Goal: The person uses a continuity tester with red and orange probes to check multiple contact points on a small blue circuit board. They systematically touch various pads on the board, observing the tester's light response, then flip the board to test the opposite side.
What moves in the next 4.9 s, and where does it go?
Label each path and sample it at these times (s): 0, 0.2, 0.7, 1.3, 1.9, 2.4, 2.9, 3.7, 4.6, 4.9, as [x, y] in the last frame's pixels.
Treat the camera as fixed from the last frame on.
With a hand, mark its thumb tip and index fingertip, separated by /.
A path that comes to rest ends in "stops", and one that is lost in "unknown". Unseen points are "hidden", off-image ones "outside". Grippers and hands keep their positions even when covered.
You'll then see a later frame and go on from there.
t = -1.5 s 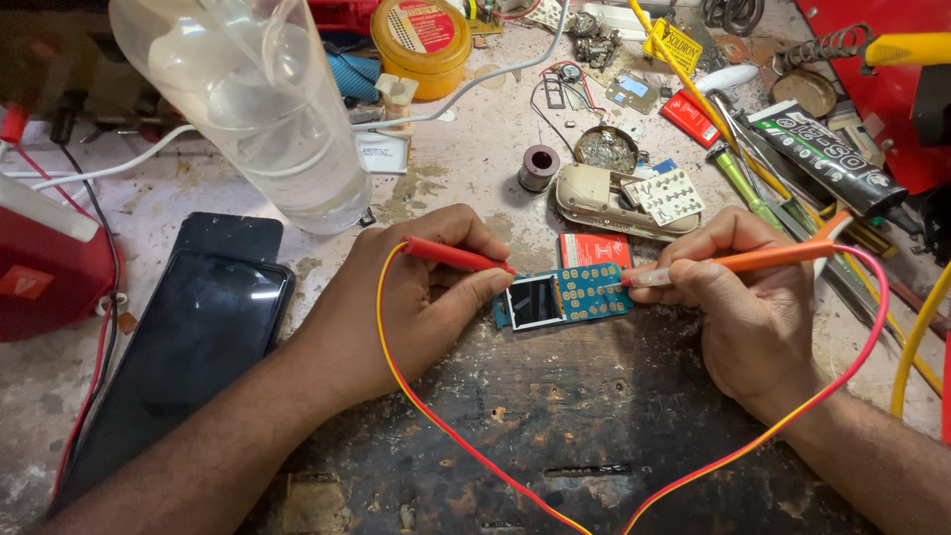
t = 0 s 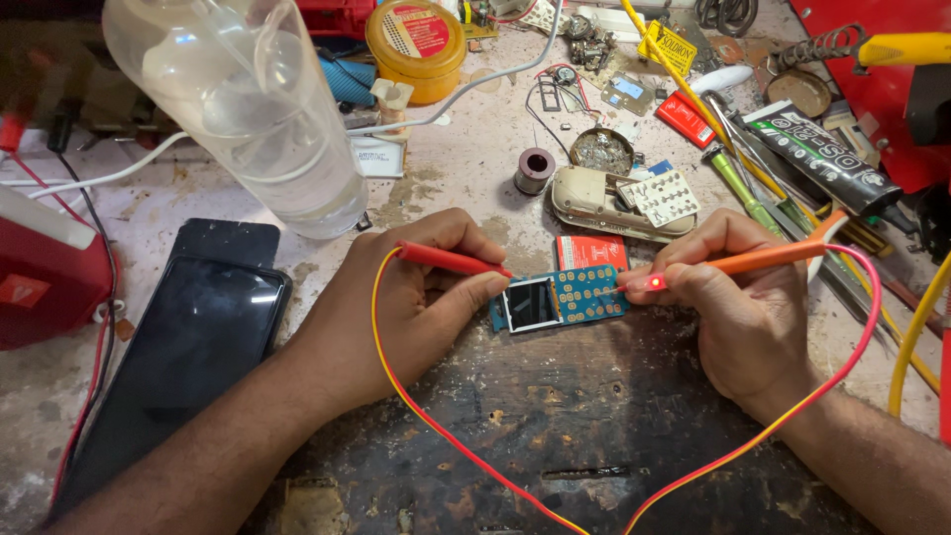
right hand: [677, 269]/[679, 270] [680, 273]/[679, 275] [680, 279]/[678, 281] [688, 276]/[687, 279] [690, 274]/[688, 278] [691, 259]/[693, 263] [690, 259]/[688, 260] [686, 248]/[689, 247] stops

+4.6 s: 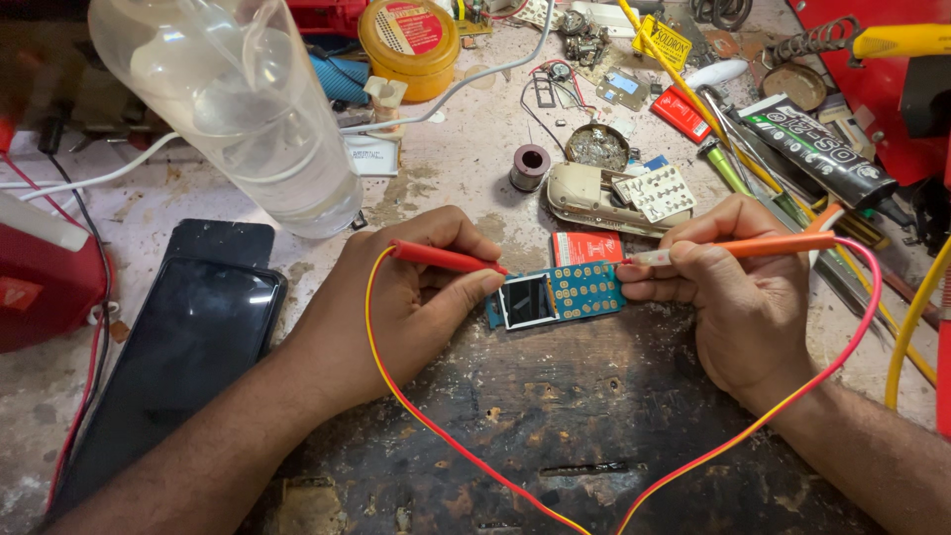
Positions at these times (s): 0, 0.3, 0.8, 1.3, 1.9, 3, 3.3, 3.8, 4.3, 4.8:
orange tester probe with indicator light: [731, 250] [731, 251] [733, 250] [738, 257] [737, 260] [737, 264] [736, 263] [735, 264] [733, 263] [722, 267]
right hand: [688, 244]/[689, 242] [688, 243]/[688, 243] [692, 245]/[689, 244] [697, 250]/[698, 253] [697, 255]/[696, 258] [695, 270]/[692, 266] [690, 267]/[688, 264] [691, 269]/[690, 266] [692, 269]/[687, 269] [675, 273]/[670, 275]

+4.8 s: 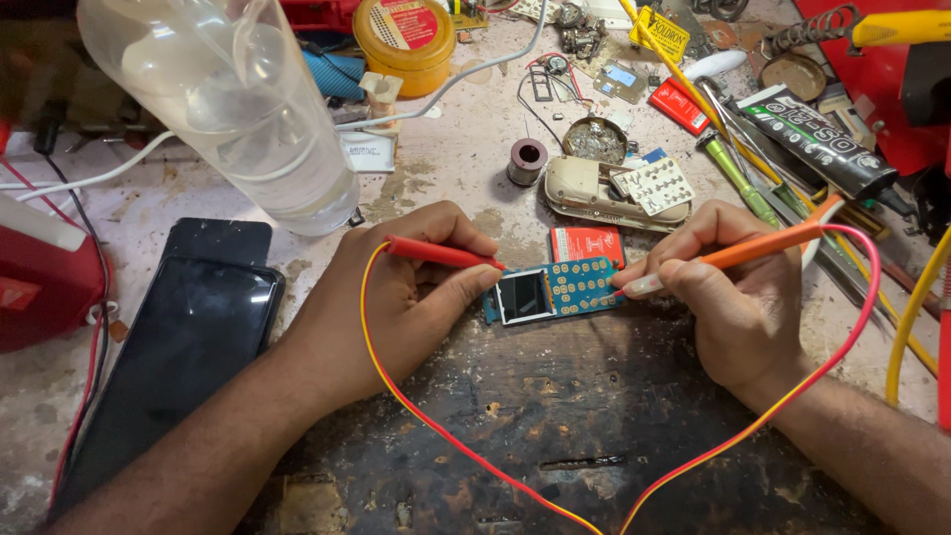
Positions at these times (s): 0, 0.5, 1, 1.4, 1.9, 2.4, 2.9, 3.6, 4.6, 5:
orange tester probe with indicator light: [722, 260] [723, 260] [726, 260] [693, 274] [687, 278] [690, 274] [694, 272] [697, 265] [707, 261] [710, 259]
right hand: [674, 267]/[670, 269] [677, 266]/[672, 271] [683, 260]/[678, 268] [641, 276]/[645, 284] [632, 286]/[640, 289] [635, 278]/[643, 284] [639, 270]/[648, 282] [648, 264]/[654, 276] [659, 257]/[661, 272] [665, 256]/[665, 273]

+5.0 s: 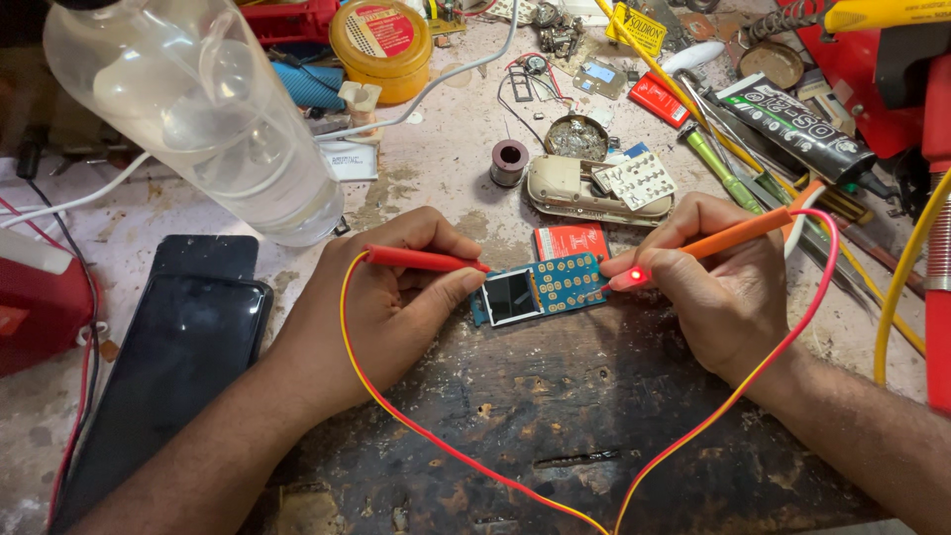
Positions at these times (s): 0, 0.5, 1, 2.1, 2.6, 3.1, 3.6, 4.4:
red tester probe: [425, 260] [423, 261] [423, 261] [422, 262] [422, 262] [425, 263] [406, 242] [410, 256]
orange tester probe with indicator light: [698, 250] [703, 248] [705, 246] [706, 246] [708, 243] [706, 242] [692, 233] [747, 241]
left hand: [476, 282]/[467, 265] [476, 282]/[467, 266] [476, 282]/[465, 265] [474, 282]/[466, 267] [476, 281]/[468, 266] [476, 282]/[468, 270] [458, 246]/[456, 216] [476, 249]/[463, 223]
right hand: [654, 249]/[655, 266] [658, 243]/[659, 262] [664, 248]/[663, 260] [669, 246]/[665, 255] [674, 244]/[668, 253] [669, 238]/[668, 246] [646, 247]/[661, 203] [693, 225]/[722, 205]

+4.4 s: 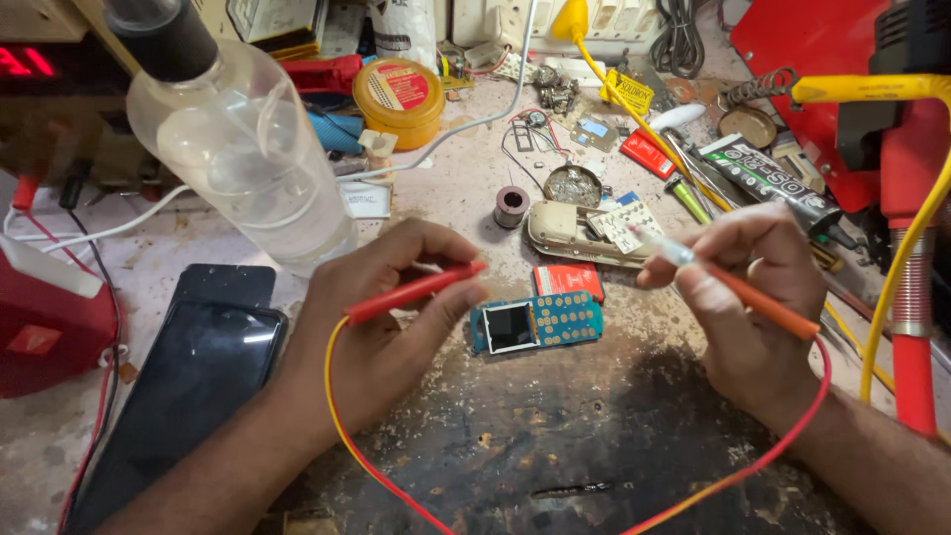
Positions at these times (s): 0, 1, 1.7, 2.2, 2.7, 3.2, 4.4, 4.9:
small blue circuit board: [536, 322] [536, 322] [533, 333] [538, 344] [528, 316] [549, 315] [541, 328] [541, 326]
red tester probe: [416, 290] [468, 378] [390, 353] hidden hidden hidden hidden hidden
left hand: [478, 285]/[466, 260] [487, 386]/[534, 342] [390, 323]/[458, 266] [488, 385]/[509, 289] [500, 362]/[501, 276] [516, 330]/[524, 264] [526, 395]/[527, 252] [523, 392]/[525, 250]
right hand: [681, 268]/[707, 250] [540, 408]/[543, 366] [534, 371]/[527, 309] [534, 376]/[592, 313] [571, 358]/[619, 287] [594, 328]/[595, 292] [623, 338]/[602, 302] [621, 361]/[605, 304]

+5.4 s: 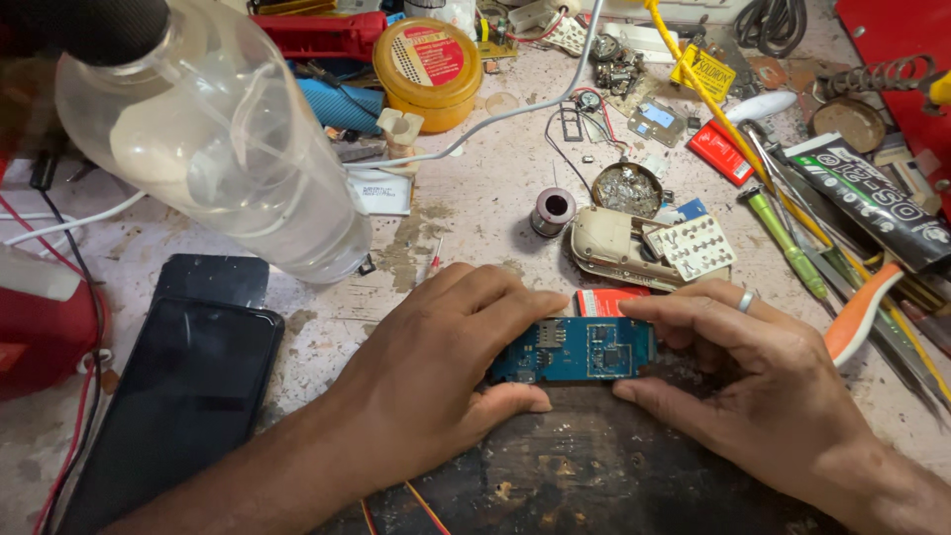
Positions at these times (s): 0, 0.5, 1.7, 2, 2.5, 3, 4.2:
small blue circuit board: [571, 349] [569, 349] [566, 366] [565, 367] [571, 367] [568, 364] [572, 379]
left hand: [540, 412]/[558, 297] [536, 414]/[555, 307] [538, 420]/[550, 327] [534, 415]/[552, 326] [531, 392]/[559, 291] [531, 397]/[558, 246] [475, 367]/[453, 305]
right hand: [633, 398]/[629, 313] [632, 397]/[625, 314] [637, 419]/[640, 336] [631, 420]/[633, 334] [627, 449]/[642, 352] [621, 453]/[637, 351] [616, 394]/[619, 316]

